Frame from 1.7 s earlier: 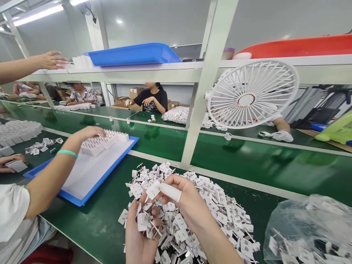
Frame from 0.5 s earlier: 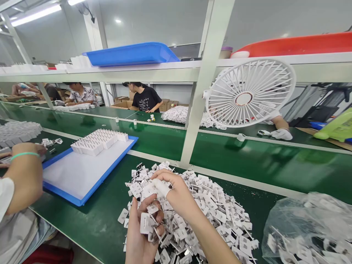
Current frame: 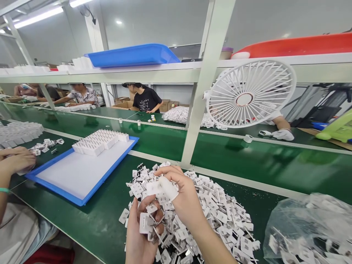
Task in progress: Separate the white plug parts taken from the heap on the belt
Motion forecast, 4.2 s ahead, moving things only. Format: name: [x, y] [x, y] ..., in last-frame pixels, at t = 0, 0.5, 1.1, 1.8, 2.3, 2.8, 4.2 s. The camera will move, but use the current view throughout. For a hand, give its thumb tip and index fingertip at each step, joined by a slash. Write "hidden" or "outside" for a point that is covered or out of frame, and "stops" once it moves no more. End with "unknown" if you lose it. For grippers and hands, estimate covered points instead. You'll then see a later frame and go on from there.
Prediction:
handful of white plug parts: [148, 224] [147, 224] [149, 226] [148, 225] [144, 223] [136, 221] hidden
white plug part: [154, 188] [161, 186] hidden hidden hidden hidden hidden
white plug part: hidden hidden hidden [151, 205] [158, 198] hidden hidden
left hand: [140, 198]/[153, 197] [141, 200]/[149, 195] [146, 200]/[155, 202] [150, 199]/[146, 188] [144, 199]/[145, 188] [133, 202]/[137, 195] [141, 194]/[144, 196]
right hand: [160, 179]/[158, 190] [164, 182]/[158, 189] [162, 211]/[151, 217] [161, 198]/[153, 201] [161, 200]/[156, 194] [161, 195]/[155, 193] [173, 204]/[162, 201]

